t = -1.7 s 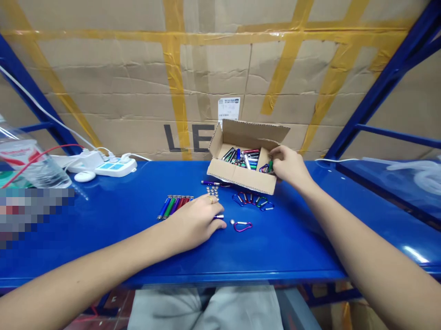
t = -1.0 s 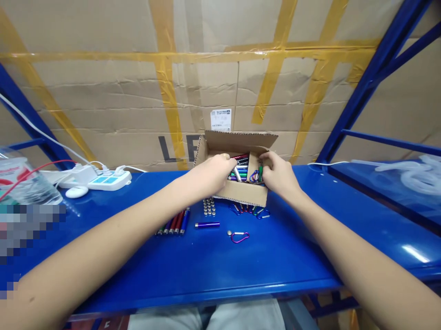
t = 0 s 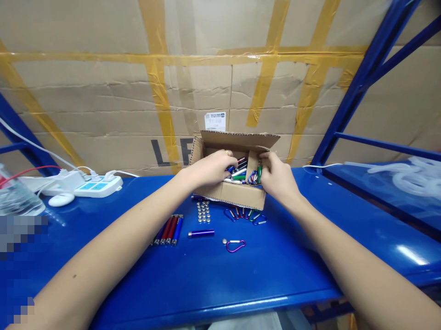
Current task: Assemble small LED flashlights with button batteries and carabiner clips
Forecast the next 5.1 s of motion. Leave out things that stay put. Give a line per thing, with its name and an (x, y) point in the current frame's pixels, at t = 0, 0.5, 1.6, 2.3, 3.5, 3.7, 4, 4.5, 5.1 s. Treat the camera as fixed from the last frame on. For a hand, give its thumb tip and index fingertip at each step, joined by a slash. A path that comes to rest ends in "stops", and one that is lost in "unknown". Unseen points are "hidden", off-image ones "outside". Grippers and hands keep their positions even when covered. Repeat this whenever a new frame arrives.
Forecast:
small open cardboard box: (232, 171) (229, 177) (227, 174) (226, 177) (225, 176) (228, 175) (229, 177) (225, 179) (224, 177)
handful of silver end caps: hidden hidden hidden hidden hidden (229, 148) (219, 155) hidden hidden
left hand: (227, 168)/(233, 170) (229, 178)/(233, 180) (233, 168)/(231, 172) (247, 169)/(241, 176) (249, 179)/(246, 180) (235, 148)/(229, 152) (224, 144)/(222, 150) (237, 184)/(230, 181) (240, 182)/(239, 184)

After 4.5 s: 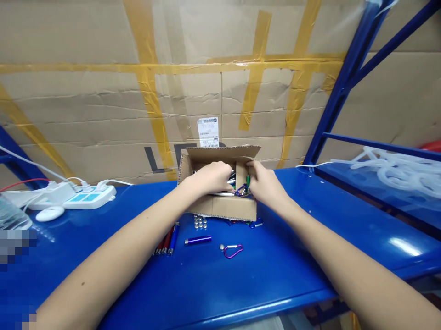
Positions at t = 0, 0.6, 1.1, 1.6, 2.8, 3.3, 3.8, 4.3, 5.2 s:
small open cardboard box: (219, 183) (218, 181) (219, 179) (219, 180) (224, 179) (257, 174) (269, 181) (264, 186) (271, 190)
handful of silver end caps: hidden hidden hidden hidden (213, 165) (195, 182) (178, 199) (162, 215) (157, 224)
left hand: (231, 187)/(224, 185) (234, 186)/(234, 188) (227, 182)/(226, 183) (236, 192)/(235, 193) (220, 152)/(216, 155) (209, 187)/(192, 193) (184, 204)/(178, 207) (175, 198)/(174, 201) (173, 199)/(180, 199)
right hand: (253, 176)/(246, 164) (256, 175)/(249, 162) (256, 176)/(248, 163) (255, 175)/(248, 163) (258, 175)/(249, 162) (281, 180)/(277, 181) (296, 174)/(299, 176) (237, 178)/(242, 190) (196, 255)/(192, 248)

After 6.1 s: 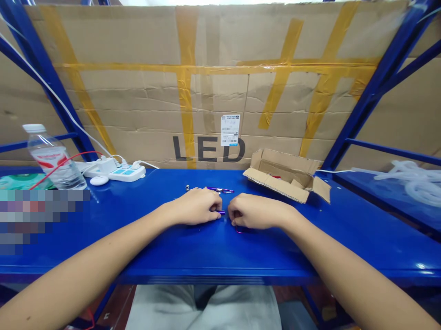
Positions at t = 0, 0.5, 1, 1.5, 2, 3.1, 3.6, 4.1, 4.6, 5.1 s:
purple flashlight body: (216, 213) (211, 189) (211, 191) (215, 192) (208, 183) (212, 182) stops
left hand: (218, 214)/(216, 214) (218, 194)/(219, 192) (219, 196)/(221, 193) (222, 197)/(223, 196) (213, 183)/(215, 181) (214, 182)/(215, 181) (212, 187)/(214, 188) (215, 179)/(216, 184) stops
right hand: (236, 224)/(236, 226) (239, 225)/(235, 227) (240, 226)/(230, 223) (232, 185)/(232, 190) (233, 177)/(228, 181) (224, 174)/(224, 176) (216, 182)/(222, 185) (218, 178)/(222, 181) (217, 181)/(229, 185) (218, 178)/(227, 184)

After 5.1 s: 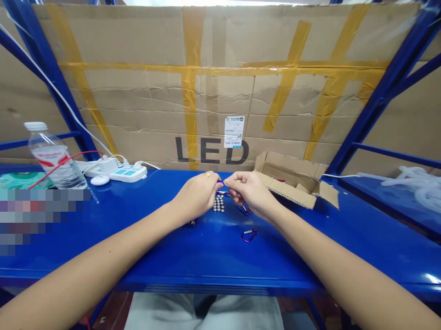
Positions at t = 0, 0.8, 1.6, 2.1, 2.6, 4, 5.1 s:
purple flashlight body: (217, 183) (218, 184) (218, 183) (219, 186) (218, 186) (217, 182) (187, 169)
left hand: (220, 183)/(219, 187) (220, 184)/(220, 188) (220, 182)/(221, 189) (222, 187)/(220, 191) (221, 185)/(220, 187) (221, 183)/(221, 183) (192, 160)/(189, 164)
right hand: (223, 181)/(232, 187) (223, 181)/(233, 187) (223, 180)/(233, 186) (223, 185)/(235, 188) (222, 183)/(234, 190) (225, 177)/(237, 183) (255, 168)/(250, 167)

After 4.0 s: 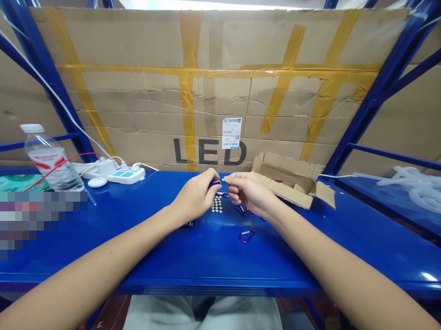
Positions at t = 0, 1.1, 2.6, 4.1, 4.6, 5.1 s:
purple flashlight body: (214, 183) (185, 171) (205, 179) (205, 184) (210, 185) (211, 191)
silver flashlight end cap: hidden hidden (214, 178) (215, 182) (216, 184) (217, 190)
left hand: (219, 184)/(219, 184) (189, 161)/(187, 166) (212, 181)/(215, 182) (213, 185)/(214, 188) (213, 182)/(213, 193) (213, 192)/(214, 196)
right hand: (222, 179)/(234, 184) (252, 169)/(247, 168) (214, 182)/(216, 176) (216, 183)/(217, 183) (220, 185)/(221, 192) (218, 190)/(221, 196)

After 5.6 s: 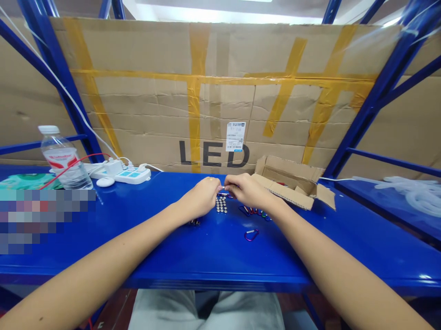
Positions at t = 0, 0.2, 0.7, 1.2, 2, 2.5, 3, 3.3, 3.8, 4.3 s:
purple flashlight body: (219, 189) (219, 190) (219, 189) (219, 188) (206, 177) (185, 172) (186, 173) (196, 178) (212, 181) (220, 184)
silver flashlight end cap: (225, 188) (225, 190) (225, 187) (223, 188) (266, 161) hidden hidden hidden hidden hidden
silver flashlight end cap: hidden hidden hidden hidden hidden hidden hidden (221, 180) (228, 175) (229, 180)
left hand: (220, 187)/(220, 193) (221, 190)/(220, 192) (217, 188)/(220, 193) (219, 189)/(219, 191) (213, 172)/(214, 174) (189, 165)/(187, 167) (191, 165)/(188, 168) (202, 170)/(200, 172) (223, 177)/(223, 180) (230, 188)/(227, 187)
right hand: (228, 187)/(230, 194) (226, 189)/(230, 195) (226, 187)/(230, 194) (220, 188)/(227, 192) (266, 163)/(267, 167) (215, 187)/(212, 187) (197, 195)/(199, 197) (221, 185)/(223, 183) (232, 177)/(229, 176) (230, 182)/(230, 181)

